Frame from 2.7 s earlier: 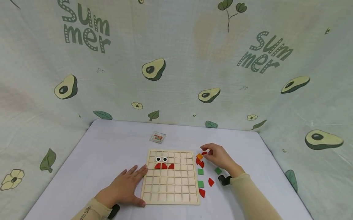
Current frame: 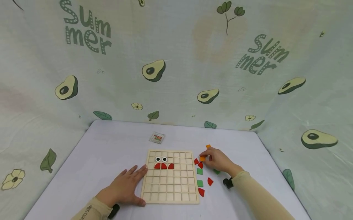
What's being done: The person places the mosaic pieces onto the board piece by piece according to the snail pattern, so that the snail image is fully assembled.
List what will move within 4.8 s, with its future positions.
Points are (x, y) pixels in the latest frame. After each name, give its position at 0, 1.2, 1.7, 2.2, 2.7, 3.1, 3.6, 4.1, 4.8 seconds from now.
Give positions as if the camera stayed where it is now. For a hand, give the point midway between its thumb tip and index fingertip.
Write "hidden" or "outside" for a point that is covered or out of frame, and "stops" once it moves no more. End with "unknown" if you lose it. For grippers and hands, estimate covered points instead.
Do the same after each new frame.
orange square tile: (202, 159) (177, 166) stops
right hand: (203, 162) (178, 168) (177, 168) (184, 165) (206, 157) (207, 159) (207, 161) stops

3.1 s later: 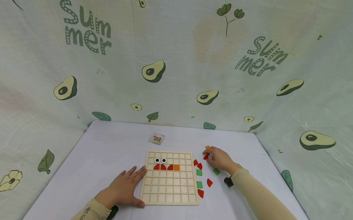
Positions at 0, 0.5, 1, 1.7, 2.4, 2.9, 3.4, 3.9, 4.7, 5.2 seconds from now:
red quarter-circle tile: (206, 157) (205, 158) (204, 159) (204, 158) (204, 158) (205, 159) (196, 162) (185, 166) (182, 168) (183, 168)
right hand: (207, 160) (206, 161) (205, 162) (204, 162) (204, 161) (205, 162) (197, 164) (185, 169) (184, 170) (186, 164)

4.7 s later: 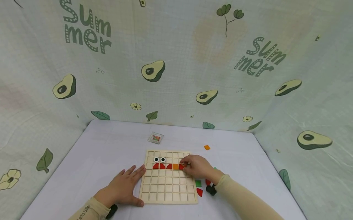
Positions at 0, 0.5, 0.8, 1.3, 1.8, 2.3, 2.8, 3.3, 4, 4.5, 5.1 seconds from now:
green square tile: (215, 171) (215, 171) (215, 171) (215, 171) (215, 171) (215, 171) (215, 171) (213, 170) (202, 164) (182, 166) (165, 171)
right hand: (183, 169) (186, 163) (187, 162) (198, 163) (213, 170) (216, 175) (217, 175) (214, 173) (203, 167) (183, 168) (166, 172)

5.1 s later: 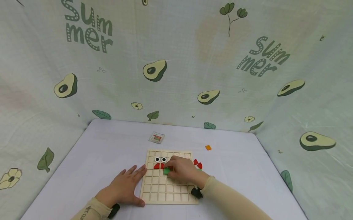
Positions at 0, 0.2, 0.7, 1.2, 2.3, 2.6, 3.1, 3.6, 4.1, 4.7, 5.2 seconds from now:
right hand: (167, 173) (165, 175) (163, 175) (170, 173) (197, 166) (199, 165) (197, 166) (198, 165) stops

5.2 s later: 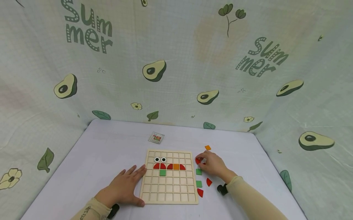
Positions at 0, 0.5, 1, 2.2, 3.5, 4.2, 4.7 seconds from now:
red quarter-circle tile: (198, 161) (197, 161) (181, 166) (169, 172) stops
right hand: (199, 164) (197, 165) (182, 169) (170, 175) (211, 151) (209, 154) (208, 154)

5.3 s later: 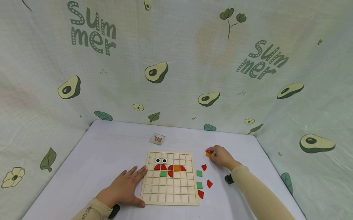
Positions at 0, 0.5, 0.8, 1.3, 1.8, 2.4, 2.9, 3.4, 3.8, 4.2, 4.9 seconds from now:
orange square tile: (208, 154) (208, 156) (203, 160) (191, 168) (182, 171) (177, 174) stops
right hand: (210, 156) (209, 159) (204, 163) (191, 170) (182, 173) (178, 176) (178, 176) (197, 169) (204, 169) stops

